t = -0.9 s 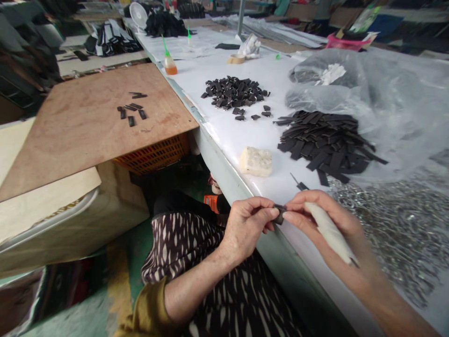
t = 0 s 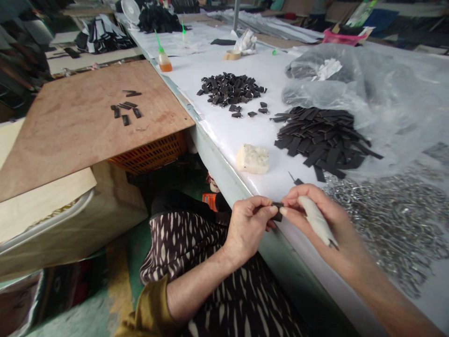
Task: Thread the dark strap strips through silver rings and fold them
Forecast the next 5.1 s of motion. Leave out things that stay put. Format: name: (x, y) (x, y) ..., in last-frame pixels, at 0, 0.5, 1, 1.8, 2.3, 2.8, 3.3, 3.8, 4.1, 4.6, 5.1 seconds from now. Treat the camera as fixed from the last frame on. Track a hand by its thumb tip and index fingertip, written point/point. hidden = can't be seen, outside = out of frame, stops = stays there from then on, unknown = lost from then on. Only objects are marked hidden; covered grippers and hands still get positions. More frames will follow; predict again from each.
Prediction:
dark strap strip with silver ring: (278, 211) (279, 205) (277, 212) (274, 200) (273, 199) (277, 202) (276, 206) (277, 207) (279, 203) stops
awl with white wrapped handle: (314, 215) (305, 216) (319, 216) (315, 218) (314, 224) (313, 226) (317, 219) (319, 209) (318, 227) (312, 231) (324, 233)
left hand: (277, 207)/(279, 214) (277, 208)/(283, 212) (278, 208)/(279, 215) (272, 197)/(271, 201) (268, 195)/(269, 201) (281, 206)/(276, 199) (275, 205)/(276, 211) (277, 206)/(280, 213) (283, 206)/(284, 206) (276, 200)/(282, 208) (282, 208)/(279, 198)
right hand: (287, 208)/(291, 206) (284, 210)/(289, 208) (286, 207)/(291, 205) (282, 209)/(290, 202) (281, 209)/(288, 203) (287, 213)/(290, 209) (285, 209)/(291, 203) (285, 207)/(291, 203) (289, 214)/(294, 207) (286, 214)/(288, 208) (292, 215)/(296, 206)

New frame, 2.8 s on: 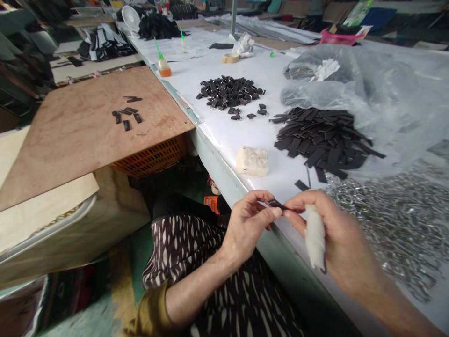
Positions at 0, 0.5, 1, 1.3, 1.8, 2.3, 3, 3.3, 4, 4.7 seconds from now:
awl with white wrapped handle: (314, 228) (318, 222) (320, 212) (319, 230) (313, 234) (325, 236) (301, 240) (301, 241) (297, 239) (329, 214)
left hand: (282, 209)/(276, 201) (276, 208)/(277, 214) (278, 209)/(281, 216) (284, 209)/(284, 208) (276, 203)/(282, 211) (282, 211)/(280, 201) (277, 214)/(282, 223) (277, 213)/(286, 221) (273, 210)/(284, 225) (276, 210)/(281, 217)
right hand: (287, 216)/(291, 211) (286, 212)/(291, 205) (285, 209)/(292, 205) (290, 217)/(294, 210) (286, 217)/(288, 211) (293, 218)/(296, 209) (288, 227)/(277, 235) (283, 227)/(276, 235) (284, 227)/(275, 233) (289, 207)/(300, 203)

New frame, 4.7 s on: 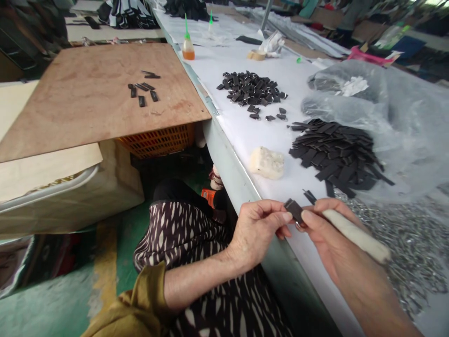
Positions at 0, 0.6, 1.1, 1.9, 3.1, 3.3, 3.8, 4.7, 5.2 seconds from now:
dark strap strip with silver ring: (295, 211) (294, 212) (294, 221) (290, 226) (286, 214) (287, 214) (287, 215) (287, 219) (291, 215)
awl with white wrapped handle: (347, 228) (344, 227) (345, 230) (340, 237) (311, 251) (316, 252) (325, 260) (328, 259) (317, 252)
left hand: (293, 214)/(296, 222) (286, 208)/(296, 225) (284, 220)/(290, 224) (284, 226)/(286, 235) (286, 215)/(285, 229) (285, 216)/(285, 230) (277, 213)/(278, 220) (275, 214)/(277, 220) (283, 213)/(285, 219)
right hand: (304, 214)/(315, 212) (303, 214)/(313, 214) (302, 221)/(306, 214) (299, 225)/(304, 222) (298, 238)/(290, 240) (301, 237)/(291, 241) (299, 234)/(302, 236) (301, 235)/(305, 237) (296, 231)/(299, 233)

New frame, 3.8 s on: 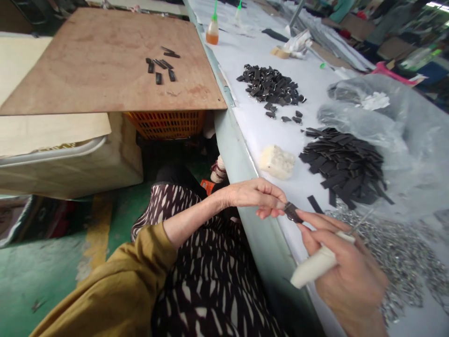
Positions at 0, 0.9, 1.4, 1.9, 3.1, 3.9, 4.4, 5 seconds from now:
dark strap strip with silver ring: (293, 213) (293, 216) (298, 213) (297, 212) (300, 216) stops
awl with white wrapped handle: (325, 257) (327, 258) (319, 249) (317, 249) (327, 249) (311, 249) (340, 242) (325, 249)
left hand: (284, 209)/(284, 216) (282, 210)/(282, 216) (290, 209)/(290, 216) (289, 209)/(289, 216) (301, 215)/(296, 228) (297, 218)/(296, 231) (294, 224)/(291, 234) (296, 218)/(291, 230)
right hand: (300, 232)/(306, 233) (303, 233)/(310, 235) (299, 229)/(305, 230) (300, 229)/(304, 229) (310, 224)/(313, 224) (309, 230)/(304, 225) (308, 219)/(317, 223) (312, 229)/(304, 221)

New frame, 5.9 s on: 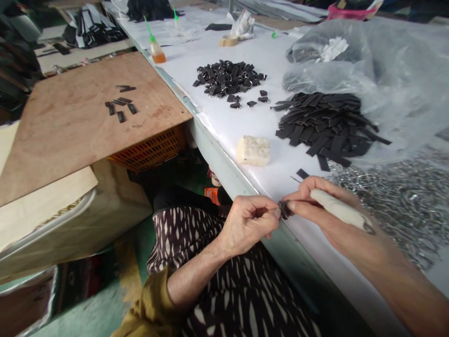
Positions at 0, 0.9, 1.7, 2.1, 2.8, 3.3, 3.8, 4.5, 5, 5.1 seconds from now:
dark strap strip with silver ring: (284, 210) (278, 205) (276, 213) (268, 210) (271, 201) (273, 198) (271, 199) (270, 203) stops
awl with white wrapped handle: (335, 206) (308, 222) (300, 231) (291, 243) (314, 222) (311, 220) (309, 217) (308, 211) (304, 208) (304, 209)
left hand: (278, 213)/(278, 225) (267, 214)/(274, 221) (268, 215)/(271, 226) (266, 206)/(267, 216) (270, 206)/(275, 203) (276, 207)/(273, 202) (272, 204)/(273, 206) (270, 204)/(272, 202) (273, 206)/(271, 204) (273, 206)/(270, 203)
right hand: (290, 202)/(303, 205) (285, 212)/(287, 206) (286, 217)/(282, 218) (285, 228)/(272, 232) (283, 205)/(291, 198) (281, 204)/(290, 198) (277, 202)/(289, 200) stops

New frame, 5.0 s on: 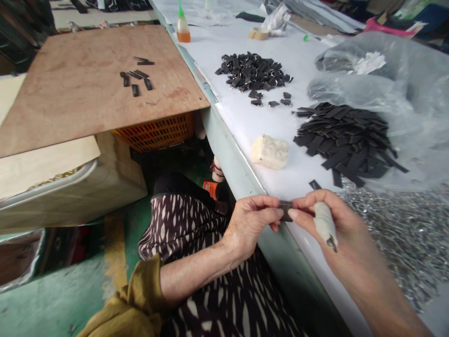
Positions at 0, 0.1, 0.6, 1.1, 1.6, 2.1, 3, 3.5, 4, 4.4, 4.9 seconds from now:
awl with white wrapped handle: (323, 220) (323, 220) (319, 219) (323, 217) (316, 220) (317, 221) (317, 218) (318, 217) (325, 222) (321, 227) (330, 232)
left hand: (288, 212)/(284, 209) (289, 211)/(283, 208) (286, 212)/(282, 208) (292, 217)/(288, 214) (285, 208)/(291, 219) (285, 208)/(289, 214) (287, 210)/(284, 211) (284, 207)/(281, 211) (288, 208)/(286, 207) (285, 212)/(286, 208) (286, 214)/(283, 221)

